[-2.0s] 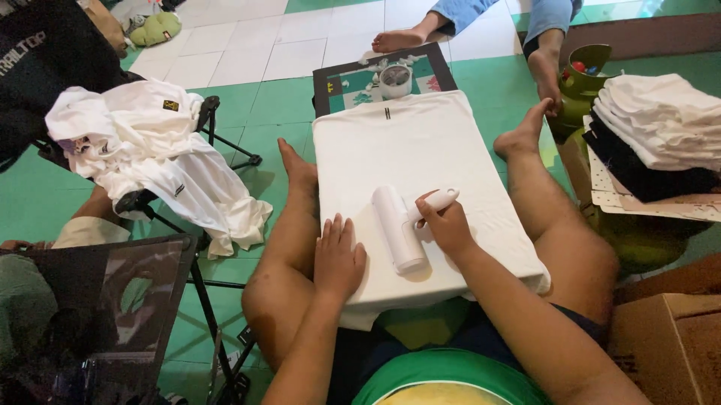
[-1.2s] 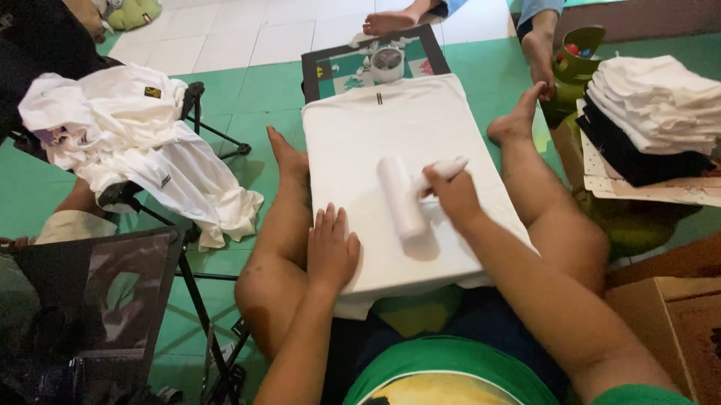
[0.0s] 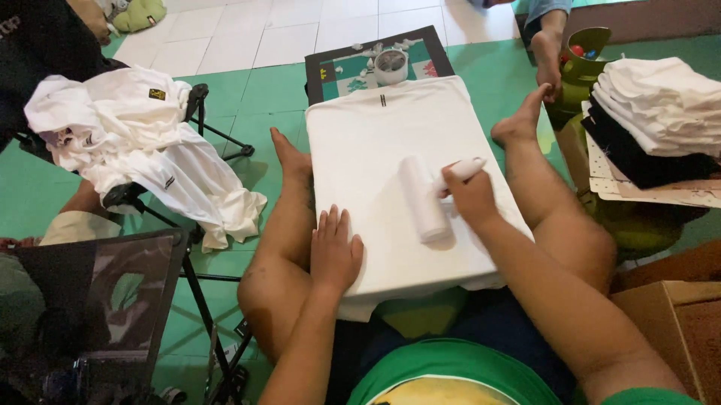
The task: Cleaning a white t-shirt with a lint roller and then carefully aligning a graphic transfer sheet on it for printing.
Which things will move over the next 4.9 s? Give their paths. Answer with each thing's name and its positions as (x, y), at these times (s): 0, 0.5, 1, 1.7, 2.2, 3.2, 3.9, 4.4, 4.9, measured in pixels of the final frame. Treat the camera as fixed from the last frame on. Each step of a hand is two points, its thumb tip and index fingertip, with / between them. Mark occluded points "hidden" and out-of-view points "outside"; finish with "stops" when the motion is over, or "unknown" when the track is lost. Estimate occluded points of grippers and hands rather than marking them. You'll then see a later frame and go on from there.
white lint roller: (434, 194) (449, 177) (440, 189) (430, 159) (460, 184) (496, 192) (477, 148) (438, 207) (467, 201)
right hand: (443, 173)/(444, 177) (467, 156)/(470, 160) (452, 166)/(453, 165) (454, 131)/(458, 144) (485, 160)/(488, 152) (515, 176)/(512, 176) (504, 125)/(534, 87) (452, 189)/(452, 189) (490, 185)/(489, 186)

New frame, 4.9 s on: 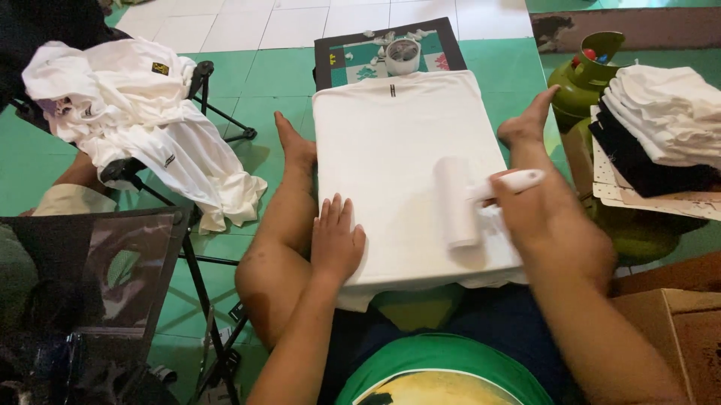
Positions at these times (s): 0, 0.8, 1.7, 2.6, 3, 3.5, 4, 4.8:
white lint roller: (472, 197) (528, 194) (540, 140) (459, 215) (459, 213) (507, 116) (507, 109) (541, 199)
right hand: (497, 181)/(496, 183) (552, 182)/(549, 179) (579, 122)/(572, 131) (486, 188)/(481, 194) (488, 187)/(483, 193) (547, 90)/(548, 97) (542, 84)/(535, 91) (563, 182)/(561, 182)

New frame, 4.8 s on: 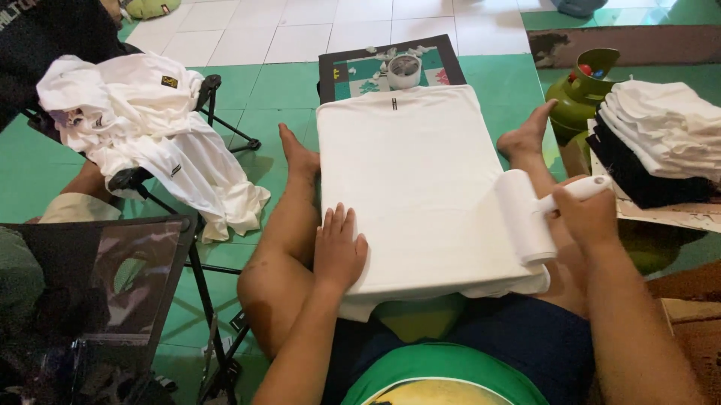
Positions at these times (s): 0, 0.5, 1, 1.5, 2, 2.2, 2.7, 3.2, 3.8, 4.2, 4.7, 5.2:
white lint roller: (539, 209) (475, 223) (437, 140) (513, 69) (405, 47) (409, 43) stops
left hand: (360, 236)/(349, 210) (359, 238)/(349, 212) (378, 147)/(367, 133) (367, 128)/(356, 116) (365, 127)/(354, 116) (365, 127)/(354, 116) (363, 130)/(352, 115) (363, 130)/(352, 115) (325, 125)/(322, 110) (321, 123)/(316, 116) (305, 103)/(301, 106) (300, 97)/(297, 98)
right hand: (559, 192)/(557, 193) (506, 171)/(505, 173) (464, 164)/(459, 127) (522, 53)/(529, 57) (414, 48)/(417, 36) (424, 49)/(425, 36) (434, 40)/(429, 40) (471, 50)/(463, 52) (465, 100)/(465, 92) (467, 94)/(468, 93) (477, 78)/(479, 83) (484, 71)/(485, 71)

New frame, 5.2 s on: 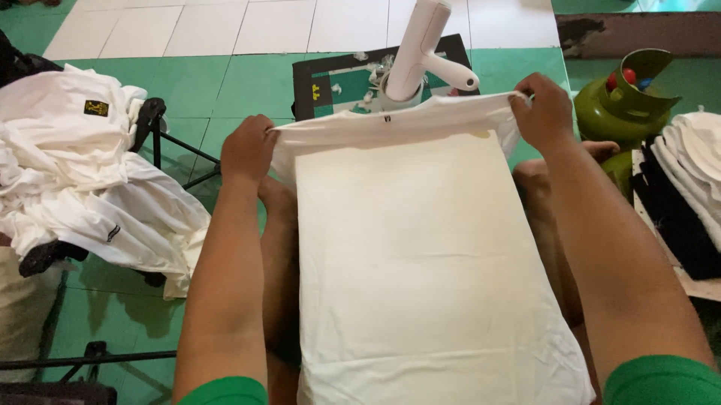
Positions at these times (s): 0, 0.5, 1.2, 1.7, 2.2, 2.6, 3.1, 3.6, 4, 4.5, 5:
white t-shirt with purple and orange print: (415, 247) (432, 290) (434, 318) (426, 299) (416, 257) (417, 241) (417, 243) (415, 245) (414, 236) (417, 244) (415, 243)
left hand: (273, 131)/(270, 131) (238, 231)/(238, 230) outside (308, 239)/(304, 241) (292, 186)/(287, 189) (288, 212)/(280, 204) (318, 357)/(316, 338) (298, 343)/(301, 334) (303, 331)/(304, 331) (293, 331)/(298, 333) (295, 321)/(292, 314)
right hand: (515, 95)/(517, 95) (597, 177)/(598, 174) (619, 387)/(600, 373) (520, 225)/(525, 227) (511, 164)/(523, 167) (537, 189)/(537, 190) (560, 322)/(555, 321) (563, 322)/(558, 317) (553, 300)/(554, 293) (554, 298)/(551, 299) (563, 297)/(569, 292)

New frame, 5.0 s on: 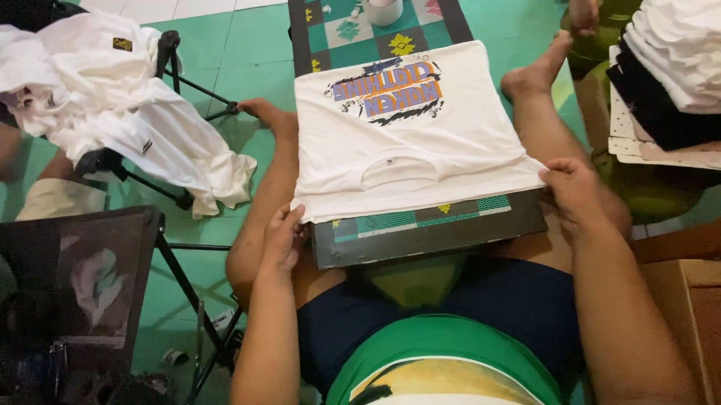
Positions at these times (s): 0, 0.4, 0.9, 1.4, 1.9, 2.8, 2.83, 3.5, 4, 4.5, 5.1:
white t-shirt with purple and orange print: (403, 133) (406, 131) (407, 131) (404, 140) (403, 142) (400, 148) (399, 148) (399, 145) (403, 148) (402, 150) (395, 149)
left hand: (303, 205)/(300, 203) (307, 206)/(301, 193) (296, 186)/(295, 183) (311, 217)/(309, 216) (331, 131)/(319, 118) (305, 100)/(307, 112) (303, 100)/(305, 114) (304, 101)/(312, 116) (303, 105)/(305, 115) (289, 130)/(252, 119) (290, 113)/(291, 122)
right hand: (541, 172)/(546, 167) (539, 163)/(539, 160) (531, 138)/(529, 131) (541, 180)/(538, 175) (475, 119)/(479, 109) (457, 81)/(472, 58) (456, 81)/(473, 57) (472, 79)/(509, 76) (484, 76)/(505, 78) (488, 65)/(491, 80) (488, 60)/(492, 72)

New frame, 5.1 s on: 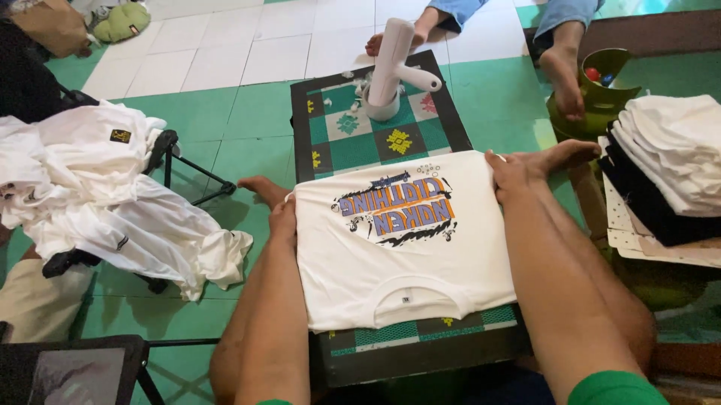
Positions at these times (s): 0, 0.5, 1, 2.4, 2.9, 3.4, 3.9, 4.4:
left hand: (292, 194)/(292, 200) (289, 183)/(270, 185) (377, 202)/(355, 174) (350, 278)/(329, 246) (343, 270)/(323, 241) (322, 264)/(292, 240) (320, 268)/(291, 243) (320, 270)/(291, 247)
right hand: (487, 148)/(492, 157) (491, 135)/(499, 129) (418, 183)/(431, 155) (469, 235)/(488, 200) (466, 230)/(495, 200) stops

